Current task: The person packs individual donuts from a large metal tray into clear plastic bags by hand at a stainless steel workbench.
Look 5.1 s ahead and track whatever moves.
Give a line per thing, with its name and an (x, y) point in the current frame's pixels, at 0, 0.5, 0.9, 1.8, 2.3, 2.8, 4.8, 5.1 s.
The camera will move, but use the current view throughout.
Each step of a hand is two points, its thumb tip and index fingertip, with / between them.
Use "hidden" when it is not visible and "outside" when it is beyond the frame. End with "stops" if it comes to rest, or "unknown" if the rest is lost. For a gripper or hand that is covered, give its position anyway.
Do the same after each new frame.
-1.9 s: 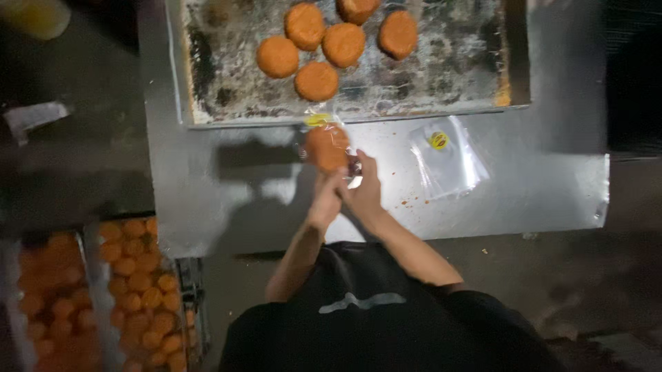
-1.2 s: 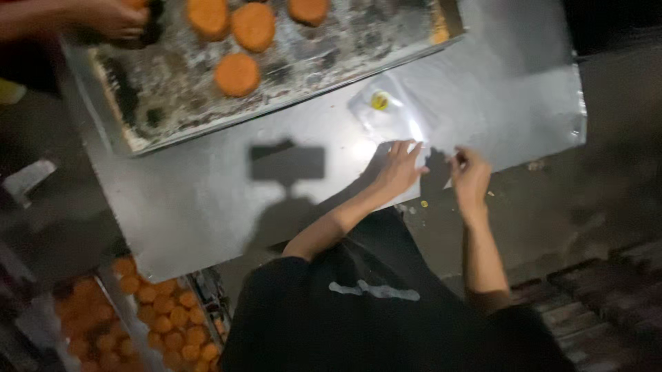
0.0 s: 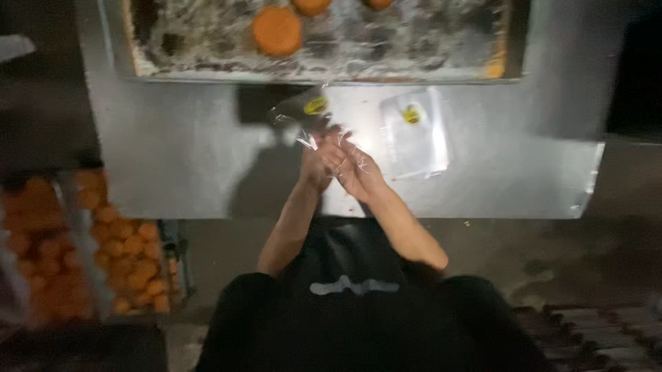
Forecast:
round golden donut: (379, 3) (354, 0) (317, 130) (415, 156) (392, 122) hidden hidden hidden
clear plastic bag with yellow sticker: (310, 122) (152, 143) (284, 65) (421, 123) (395, 105) hidden hidden hidden
round golden donut: (277, 31) (277, 31) (277, 31) (277, 31) (277, 31) (277, 31) hidden (259, 25)
clear plastic bag with yellow sticker: (416, 132) (416, 132) (416, 132) (416, 132) (416, 132) (405, 136) (208, 159) (147, 174)
left hand: (337, 145)/(339, 133) (160, 143)/(161, 132) (292, 114)/(300, 89) (398, 151)/(401, 136) (384, 140)/(391, 134) (430, 174)/(423, 164) (204, 158)/(205, 150) (147, 187)/(144, 172)
right hand: (356, 139)/(335, 135) (341, 21)/(352, 26) (311, 148)/(328, 97) (404, 176)/(457, 136) (407, 157)/(461, 130) (472, 64)/(477, 62) unknown

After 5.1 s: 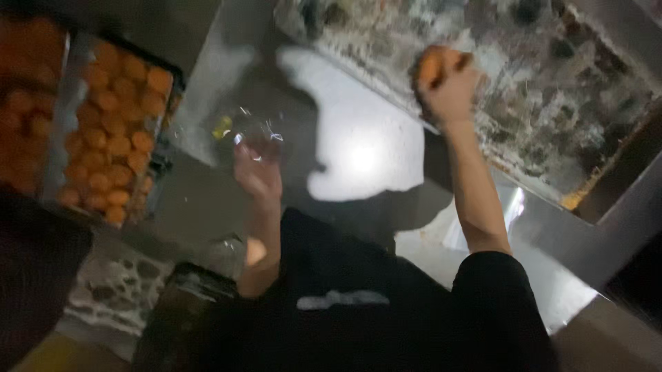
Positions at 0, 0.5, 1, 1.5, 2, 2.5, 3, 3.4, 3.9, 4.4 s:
round golden donut: (439, 70) (425, 240) hidden hidden hidden hidden hidden hidden hidden hidden
clear plastic bag with yellow sticker: (248, 136) (424, 201) (610, 196) hidden hidden hidden hidden hidden hidden hidden
large metal tray of donuts: (114, 132) (114, 132) (114, 132) (114, 132) (114, 132) (114, 132) (341, 241) (331, 295) (283, 159) (345, 91)
round golden donut: hidden hidden hidden hidden hidden hidden (455, 268) (432, 291) (429, 189) (491, 215)
round golden donut: hidden hidden hidden hidden hidden hidden (421, 266) (396, 300) (381, 184) (458, 177)
round golden donut: hidden hidden hidden hidden hidden hidden hidden (349, 305) (303, 189) (380, 126)
left hand: (247, 153)/(252, 136) (402, 220)/(416, 189) (391, 268)/(393, 252) (269, 273)/(268, 260) (258, 294)/(259, 286) (292, 298)/(287, 287) (261, 272)/(272, 266) (256, 323)/(267, 320) (200, 241)/(206, 228) (224, 78)/(233, 76)
right hand: (414, 84)/(442, 48) (389, 222)/(463, 203) (588, 179)/(585, 177) (356, 218)/(358, 201) (381, 218)/(382, 212) (379, 196)/(378, 193) (369, 268)/(367, 268) (357, 315)/(352, 320) (332, 228)/(332, 222) (402, 159)/(383, 160)

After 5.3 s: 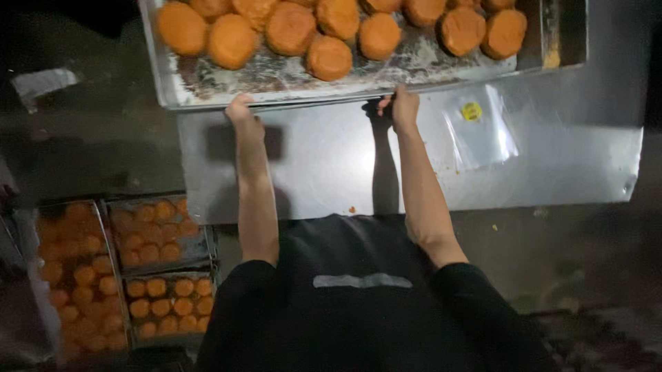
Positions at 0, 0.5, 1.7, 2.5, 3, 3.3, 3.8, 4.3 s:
large metal tray of donuts: (346, 36) (355, 77) stops
round golden donut: (505, 33) (514, 54) (514, 54) (514, 54) (514, 54) (514, 54) (443, 58) (381, 163)
clear plastic bag with yellow sticker: (480, 128) (467, 133) (473, 163) (470, 152) (502, 110) (389, 138) (319, 178) (343, 160)
round golden donut: (462, 31) (470, 55) stops
round golden donut: (380, 36) (365, 61) stops
left hand: (244, 94)/(240, 101) (447, 168)/(448, 154) (484, 184)/(480, 176) (489, 167)/(486, 164) (518, 161)/(512, 149) (397, 136)/(396, 132) (326, 178)/(323, 166) (345, 180)/(342, 156)
right hand: (398, 86)/(387, 98) (479, 135)/(500, 126) (482, 190)/(479, 183) (483, 182)/(487, 181) (530, 123)/(501, 112) (459, 105)/(459, 87) (413, 93)/(440, 47) (387, 175)/(388, 142)

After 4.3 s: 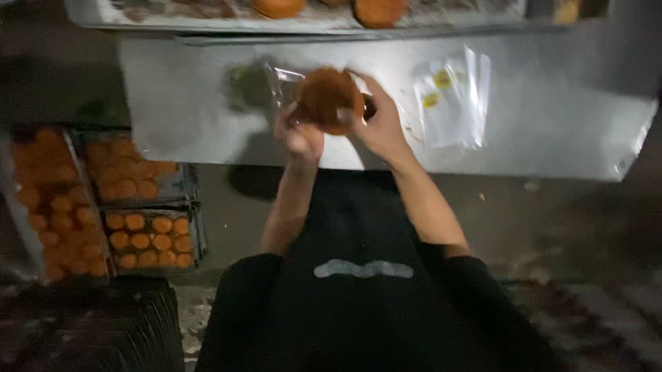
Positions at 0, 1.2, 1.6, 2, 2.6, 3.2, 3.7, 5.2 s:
round golden donut: (381, 10) (381, 10) (381, 10) (381, 10) (300, 89) (350, 69) hidden hidden
clear plastic bag with yellow sticker: (447, 112) (450, 126) (433, 134) (313, 87) (204, 65) (343, 62) hidden hidden
round golden donut: outside outside outside outside outside outside outside (296, 76)
clear plastic bag with yellow sticker: hidden hidden (453, 98) (453, 98) (453, 98) (453, 98) (454, 98) (230, 69)
left hand: (287, 117)/(286, 87) (469, 149)/(468, 143) (471, 146)/(470, 144) (321, 84)/(322, 75) (232, 110)/(241, 79) (381, 114)/(391, 99) (450, 121)/(447, 120) (237, 78)/(231, 55)
right hand: (343, 117)/(352, 79) (460, 164)/(456, 150) (466, 143)/(462, 139) (358, 100)/(350, 99) (317, 77)/(324, 38) (392, 90)/(397, 66) (454, 144)/(448, 139) (295, 102)/(300, 60)

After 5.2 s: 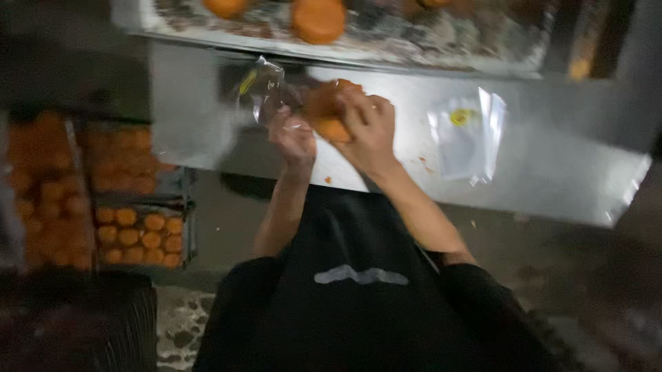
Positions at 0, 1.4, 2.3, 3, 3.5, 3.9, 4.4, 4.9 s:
round golden donut: hidden hidden hidden outside outside (414, 88) (453, 83) hidden
clear plastic bag with yellow sticker: (465, 136) (484, 143) (456, 123) (325, 74) (278, 72) (356, 66) (482, 77) hidden
round golden donut: hidden hidden hidden (474, 11) (463, 35) stops
round golden donut: hidden hidden hidden outside (423, 25) stops
round golden donut: hidden hidden hidden outside (373, 23) stops
left hand: (277, 106)/(273, 83) (474, 178)/(471, 165) (471, 167)/(477, 164) (312, 90)/(307, 77) (277, 85)/(263, 68) (333, 88)/(340, 74) (468, 121)/(477, 112) (457, 155)/(458, 148)
right hand: (328, 133)/(344, 100) (464, 186)/(466, 183) (477, 132)/(461, 118) outside (486, 10)/outside (418, 122)/(431, 93) (469, 130)/(511, 102) (482, 144)/(490, 128)

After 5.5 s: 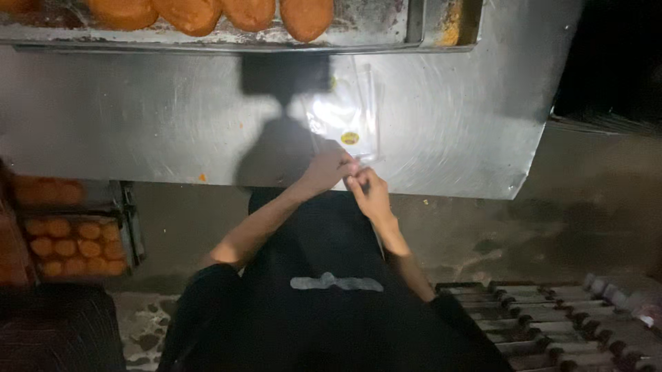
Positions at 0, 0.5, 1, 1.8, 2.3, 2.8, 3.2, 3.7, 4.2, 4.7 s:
round golden donut: (307, 16) (307, 16) outside (302, 94) hidden hidden hidden hidden hidden hidden
clear plastic bag with yellow sticker: (346, 134) (294, 88) (98, 106) (306, 87) hidden hidden hidden hidden hidden hidden
round golden donut: (249, 10) (249, 10) (249, 10) (249, 10) (249, 10) (249, 10) (249, 10) outside (198, 120) (326, 90)
clear plastic bag with yellow sticker: hidden (343, 125) (343, 125) (343, 125) (335, 110) (345, 132) (292, 124) (118, 119) (145, 70) (327, 93)
left hand: (356, 171)/(354, 169) (292, 150)/(291, 134) (86, 115)/(85, 95) (300, 127)/(290, 98) (338, 143)/(339, 138) (344, 156)/(347, 148) (326, 164)/(329, 160) (124, 124)/(122, 109) (173, 116)/(171, 76) (336, 168)/(337, 139)
right hand: (352, 180)/(358, 180) (329, 109)/(316, 96) (299, 9)/outside (301, 125)/(331, 99) (322, 138)/(332, 123) (340, 166)/(340, 161) (341, 138)/(326, 128) (243, 31)/outside (199, 146)/(208, 94) (373, 69)/(365, 82)

